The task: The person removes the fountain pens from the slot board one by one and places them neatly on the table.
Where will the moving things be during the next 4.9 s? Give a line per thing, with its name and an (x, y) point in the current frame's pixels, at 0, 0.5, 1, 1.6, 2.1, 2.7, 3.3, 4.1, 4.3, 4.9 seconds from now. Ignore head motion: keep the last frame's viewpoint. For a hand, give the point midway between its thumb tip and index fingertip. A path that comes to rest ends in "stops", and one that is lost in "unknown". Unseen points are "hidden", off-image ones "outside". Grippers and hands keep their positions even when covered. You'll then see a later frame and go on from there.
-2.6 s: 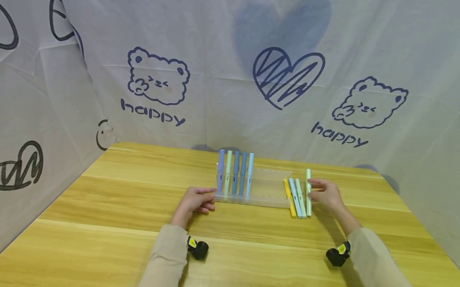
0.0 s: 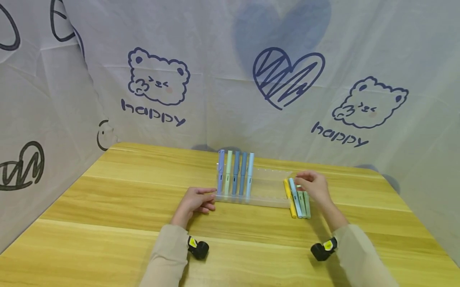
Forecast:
light blue fountain pen: (250, 175) (250, 175) (250, 175) (250, 175) (250, 175) (251, 175) (252, 173) (261, 170) (264, 171) (274, 173)
right hand: (290, 175) (273, 173) (257, 174) (248, 175) (245, 175) (245, 176) (246, 173) (256, 168) (259, 168) (269, 169)

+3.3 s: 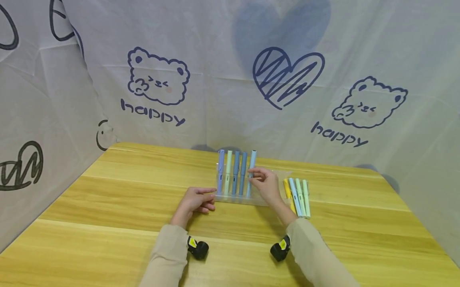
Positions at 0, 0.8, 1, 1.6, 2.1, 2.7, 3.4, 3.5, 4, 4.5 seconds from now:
light blue fountain pen: (252, 173) (261, 170) (264, 170) (274, 173) (287, 175) (303, 177) (314, 183) (315, 184) (315, 192) (313, 197)
right hand: (246, 173) (256, 167) (259, 168) (269, 169) (281, 170) (295, 172) (306, 176) (307, 177) (308, 184) (307, 188)

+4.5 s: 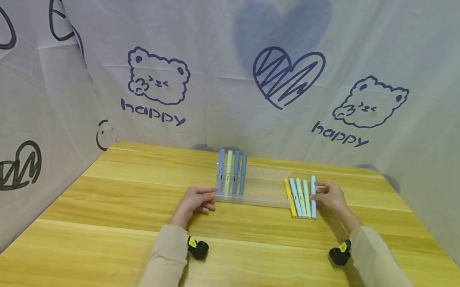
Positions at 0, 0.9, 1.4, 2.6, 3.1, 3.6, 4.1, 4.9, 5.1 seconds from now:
right hand: (307, 188) (306, 192) (306, 191) (296, 179) (285, 177) (269, 175) (253, 176) (242, 175) (240, 175)

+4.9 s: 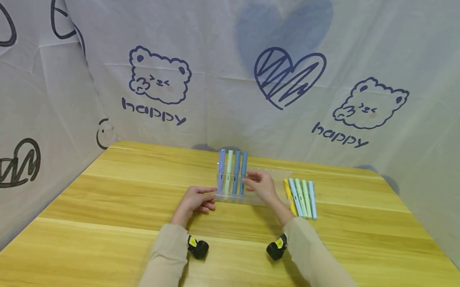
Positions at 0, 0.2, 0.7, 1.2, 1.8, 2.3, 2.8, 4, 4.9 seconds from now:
dark blue fountain pen: (244, 174) (243, 174) (243, 174) (244, 174) (244, 171) (248, 171) (252, 172) (265, 176) (281, 180)
right hand: (242, 175) (240, 175) (237, 176) (239, 176) (241, 174) (246, 169) (249, 169) (262, 172) (277, 176)

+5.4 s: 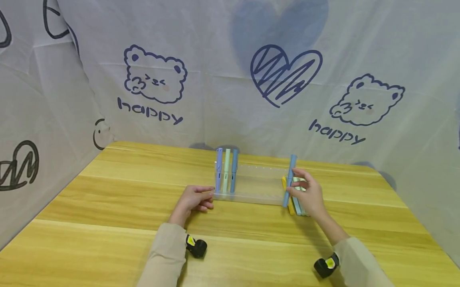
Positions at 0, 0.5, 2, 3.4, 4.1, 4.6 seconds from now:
dark blue fountain pen: (290, 181) (303, 186) (317, 197) (318, 198) (315, 201) (315, 201)
right hand: (284, 177) (297, 179) (310, 191) (309, 187) (300, 180) (289, 180)

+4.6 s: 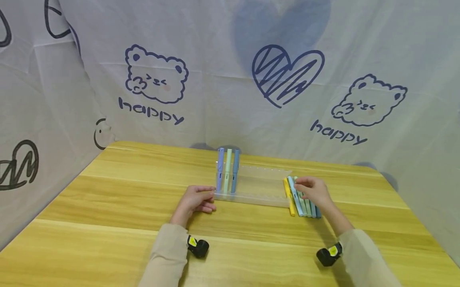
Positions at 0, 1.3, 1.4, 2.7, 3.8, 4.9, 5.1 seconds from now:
right hand: (290, 181) (264, 179) (260, 178) (238, 176) (230, 176) (236, 171) (237, 171)

